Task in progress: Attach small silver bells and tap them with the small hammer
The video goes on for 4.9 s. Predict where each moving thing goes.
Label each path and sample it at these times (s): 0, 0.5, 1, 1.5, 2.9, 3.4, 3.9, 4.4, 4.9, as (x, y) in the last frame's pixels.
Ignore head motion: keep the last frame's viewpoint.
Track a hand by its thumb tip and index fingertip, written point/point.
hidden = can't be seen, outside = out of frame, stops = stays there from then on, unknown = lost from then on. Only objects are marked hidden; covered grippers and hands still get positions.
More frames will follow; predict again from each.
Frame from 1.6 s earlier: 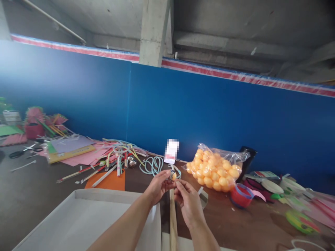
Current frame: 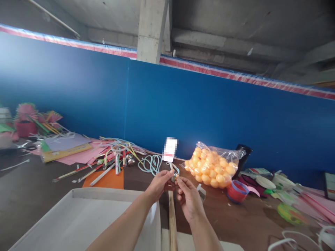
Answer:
small silver bell: (175, 176) (175, 177) (175, 177) (175, 177) (176, 180) (171, 175) (168, 173) (164, 171) (162, 169)
small wooden-handled hammer: (172, 215) (172, 215) (172, 215) (172, 215) (172, 215) (172, 215) (172, 211) (178, 206) (178, 200)
left hand: (172, 171)/(174, 178) (173, 171)/(173, 178) (173, 171)/(173, 178) (172, 171)/(173, 178) (176, 175)/(174, 180) (170, 169)/(171, 174) (167, 168)/(166, 172) (163, 167)/(162, 164) (161, 167)/(160, 166)
right hand: (180, 180)/(178, 179) (180, 179)/(178, 179) (180, 179)/(179, 179) (180, 180)/(178, 181) (179, 180)/(179, 183) (178, 182)/(177, 184) (172, 205)/(173, 201) (173, 193)/(173, 191) (173, 191)/(174, 183)

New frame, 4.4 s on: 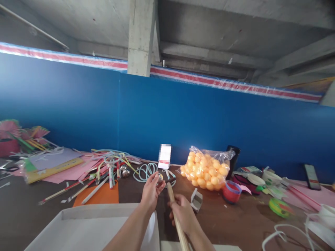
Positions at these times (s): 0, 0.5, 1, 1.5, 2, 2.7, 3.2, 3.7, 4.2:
small wooden-handled hammer: (175, 213) (173, 207) (172, 207) (175, 206) (173, 207) stops
right hand: (170, 201)/(171, 199) (169, 199)/(170, 191) stops

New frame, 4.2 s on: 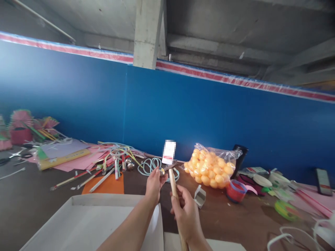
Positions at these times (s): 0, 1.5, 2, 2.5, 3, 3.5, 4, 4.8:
right hand: (174, 195)/(174, 186) (174, 196)/(173, 187) (174, 194)/(174, 186) (174, 196)/(173, 186) (175, 195)/(174, 186) (174, 195)/(173, 186) (176, 197)/(174, 188) (175, 202)/(173, 196)

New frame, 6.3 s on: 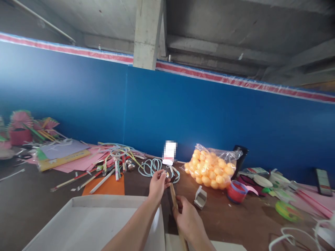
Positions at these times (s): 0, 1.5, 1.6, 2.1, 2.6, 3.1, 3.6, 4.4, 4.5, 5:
small silver bell: (166, 175) (167, 175) (167, 175) (168, 177) (168, 176) (169, 176) (177, 179) (184, 185) stops
left hand: (166, 171)/(165, 171) (167, 171)/(166, 171) (167, 171)/(166, 171) (168, 172)/(167, 172) (169, 172)/(167, 172) (169, 173)/(168, 172) (175, 175)/(176, 175) (183, 184)/(185, 178) (183, 184)/(186, 177) (186, 185)/(187, 178)
right hand: (177, 206)/(175, 199) (214, 186)/(212, 184) (214, 187)/(213, 184) (202, 199)/(199, 199) (200, 201)/(197, 199) (202, 189)/(203, 194) (191, 186)/(190, 188) (191, 187)/(187, 187) (190, 187)/(188, 188) (191, 187)/(190, 190)

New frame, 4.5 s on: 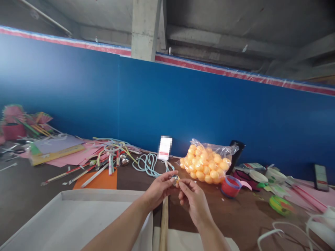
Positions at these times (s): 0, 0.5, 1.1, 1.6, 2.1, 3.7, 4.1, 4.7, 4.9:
small silver bell: (175, 180) (176, 180) (176, 181) (177, 181) (177, 181) (164, 173) (162, 171) (158, 168) (157, 168)
small wooden-handled hammer: (165, 213) (165, 213) (165, 213) (165, 213) (165, 213) (165, 210) (169, 210) (180, 196) (173, 197)
left hand: (174, 179)/(178, 172) (176, 180)/(179, 173) (177, 180)/(180, 173) (178, 180)/(180, 174) (178, 181)/(180, 175) (165, 170)/(164, 168) (162, 167)/(161, 166) (156, 165)/(156, 163) (156, 166)/(155, 162)
right hand: (181, 181)/(179, 183) (182, 182)/(182, 184) (182, 182)/(182, 186) (182, 183)/(181, 186) (182, 183)/(182, 187) (165, 204)/(169, 199) (168, 206)/(167, 203) (177, 188)/(176, 178) (170, 192)/(170, 181)

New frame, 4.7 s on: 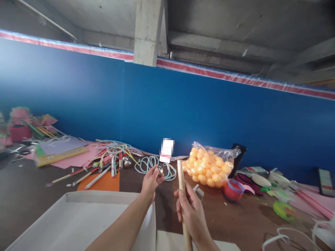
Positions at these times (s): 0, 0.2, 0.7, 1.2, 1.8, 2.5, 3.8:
small wooden-handled hammer: (183, 199) (176, 200) stops
right hand: (180, 191)/(178, 181) (172, 195)/(172, 184) (170, 198)/(169, 187) (169, 200)/(168, 189) (171, 199)/(170, 189) (173, 196)/(172, 187) (172, 196)/(171, 188)

